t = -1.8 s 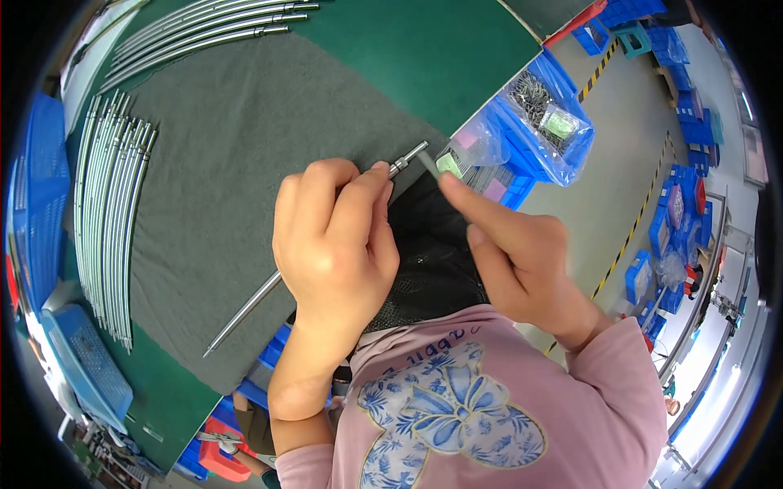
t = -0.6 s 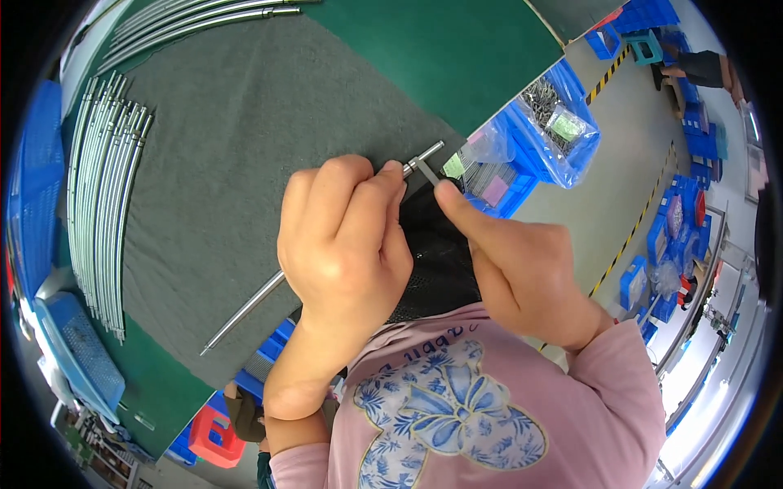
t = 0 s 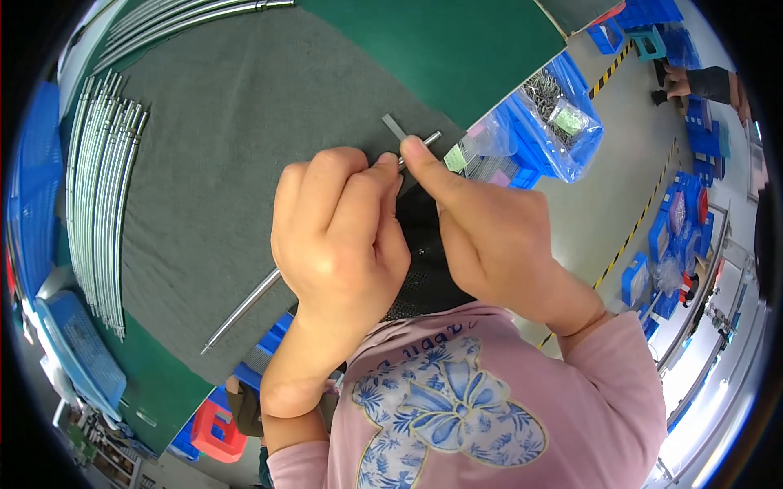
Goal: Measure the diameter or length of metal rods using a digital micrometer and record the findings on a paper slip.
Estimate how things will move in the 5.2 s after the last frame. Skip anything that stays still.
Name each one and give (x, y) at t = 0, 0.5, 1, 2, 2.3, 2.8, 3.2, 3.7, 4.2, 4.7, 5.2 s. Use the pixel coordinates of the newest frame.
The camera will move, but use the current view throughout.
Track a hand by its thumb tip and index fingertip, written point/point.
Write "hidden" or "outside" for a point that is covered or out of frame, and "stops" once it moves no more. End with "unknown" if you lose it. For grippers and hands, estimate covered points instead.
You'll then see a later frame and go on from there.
small flat metal file: (407, 142) (408, 143) (431, 172) (421, 163) (426, 178) (427, 184) (436, 173) (408, 151) (411, 143) (418, 150) (415, 148)
right hand: (464, 213)/(423, 160) (466, 210)/(428, 163) (476, 224)/(439, 173) (461, 217)/(431, 169) (446, 204)/(424, 162) (446, 214)/(430, 180) (464, 217)/(443, 170) (447, 204)/(417, 159) (441, 196)/(418, 148) (447, 204)/(419, 155) (441, 200)/(416, 151)

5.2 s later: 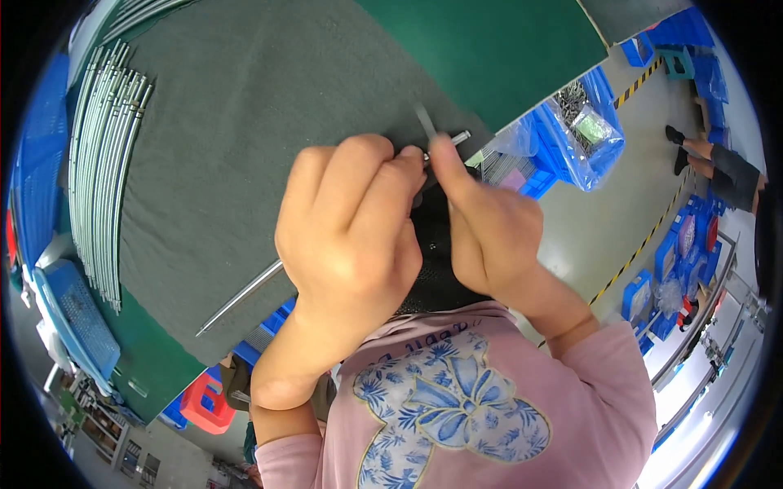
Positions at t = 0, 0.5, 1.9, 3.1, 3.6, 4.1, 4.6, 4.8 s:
small flat metal file: (436, 139) (430, 138) (509, 140) (460, 176) (445, 173) (437, 167) (432, 154) (429, 151)
left hand: (398, 185)/(409, 157) (397, 186)/(409, 161) (390, 179)/(394, 171) (406, 168)/(410, 163) (401, 173)/(405, 163) stops
right hand: (457, 196)/(436, 143) (457, 197)/(437, 145) (462, 168)/(488, 125) (469, 186)/(456, 225) (443, 183)/(441, 218) (440, 177)/(440, 218) (436, 171)/(429, 211) (438, 172)/(432, 214)

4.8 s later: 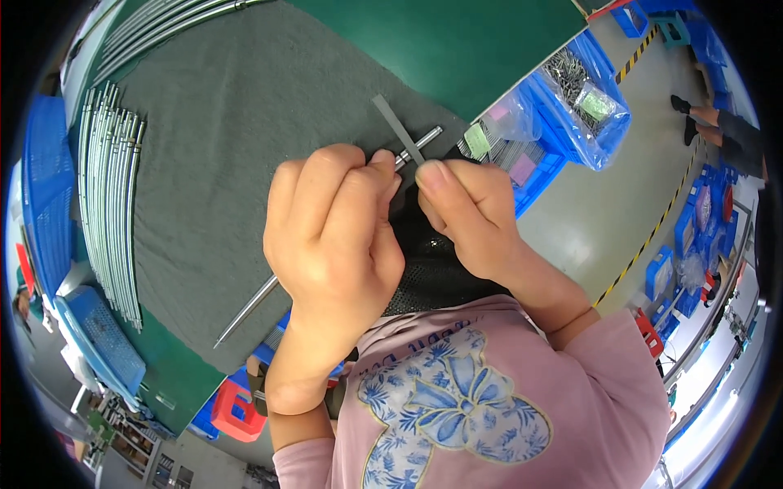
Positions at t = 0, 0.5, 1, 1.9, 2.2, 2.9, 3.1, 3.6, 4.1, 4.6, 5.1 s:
small flat metal file: (415, 154) (417, 164) (492, 142) (500, 115) (481, 101) (473, 174) (451, 188) (435, 175) (435, 170) (443, 179) (441, 177)
right hand: (424, 174)/(426, 216) (427, 175)/(431, 221) (435, 157)/(445, 160) (447, 156)/(452, 127) (438, 160)/(448, 136) (475, 197)/(469, 209) (456, 208)/(448, 221) (444, 200)/(440, 218) (447, 194)/(443, 223) (452, 196)/(452, 231) (452, 193)/(452, 228)

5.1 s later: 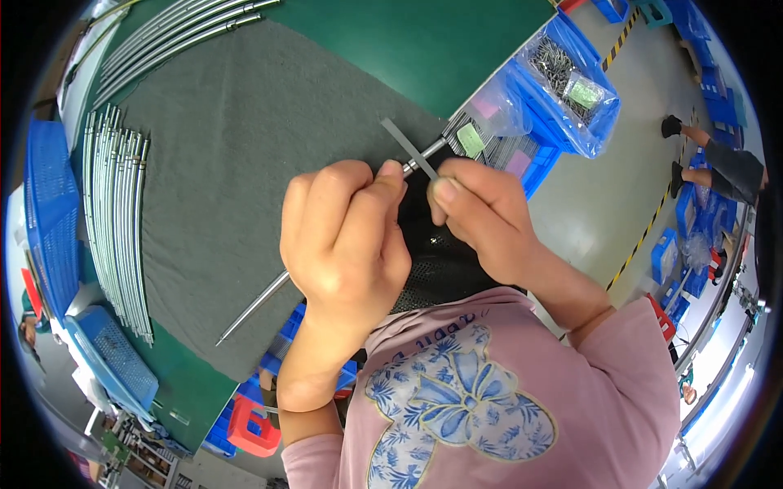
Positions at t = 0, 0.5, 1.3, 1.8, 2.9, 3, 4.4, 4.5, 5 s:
small flat metal file: (431, 172) (434, 185) (440, 198) (433, 188) (436, 197) (436, 195) (457, 199) (453, 198) (429, 192)
left hand: (391, 186)/(393, 180) (389, 191)/(392, 181) (387, 189)/(390, 174) (385, 191)/(390, 174) (388, 191)/(393, 179) (386, 189)/(391, 176) (377, 193)/(381, 175) stops
right hand: (442, 187)/(446, 221) (438, 200)/(446, 227) (436, 208)/(443, 221) (425, 195)/(432, 204) (423, 188)/(430, 211) (429, 193)/(435, 216) (458, 213)/(442, 228) (458, 212)/(440, 227) (434, 207)/(425, 219)

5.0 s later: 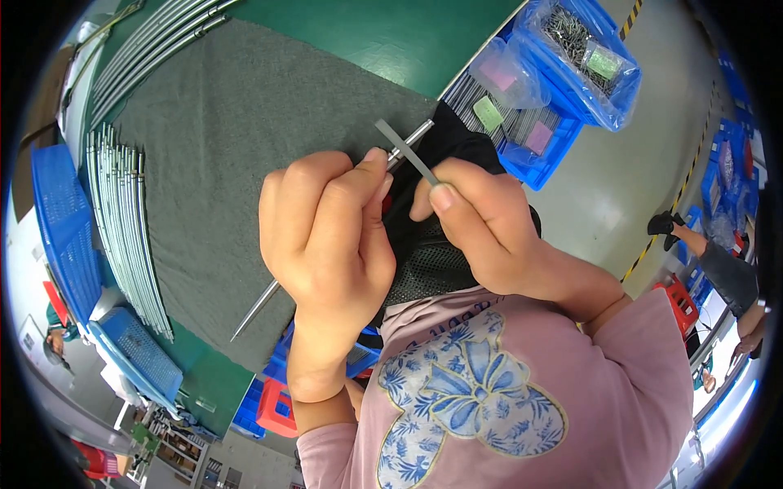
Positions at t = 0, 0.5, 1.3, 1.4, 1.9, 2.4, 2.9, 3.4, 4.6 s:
steel rod with collar: (278, 281) (279, 280) (278, 278) (276, 286) (292, 245) (234, 343) (189, 247) (128, 267) (125, 345)
small flat metal file: (428, 175) (425, 166) (515, 125) (526, 120) (525, 35) hidden hidden hidden outside
left hand: (373, 177)/(372, 164) (368, 176)/(372, 158) (371, 171)/(369, 164) (367, 177)/(366, 170) (381, 143)/(377, 136) (251, 437)/(202, 441) (139, 245)/(123, 127) (104, 209)/(135, 184) (119, 328)/(127, 304)
right hand: (433, 192)/(427, 204) (423, 182)/(426, 196) (449, 135)/(449, 133) (442, 148)/(450, 146) (478, 57)/(497, 46) (194, 288)/(284, 102) unknown

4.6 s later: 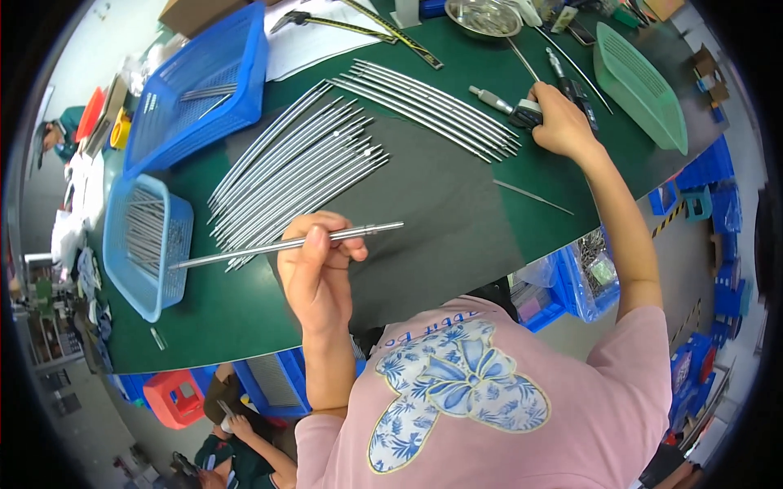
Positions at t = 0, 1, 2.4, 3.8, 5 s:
steel rod with collar: (289, 243) (313, 286) (331, 281) stops
digital micrometer: (522, 114) (483, 197) (465, 215) (464, 219) (467, 224)
left hand: (309, 231)/(331, 225) (364, 290)/(387, 276) (373, 288)/(393, 277) stops
right hand: (544, 125)/(536, 102) (516, 106)/(439, 180) (490, 122)/(418, 205) (483, 135)/(419, 203) (482, 137)/(415, 209)

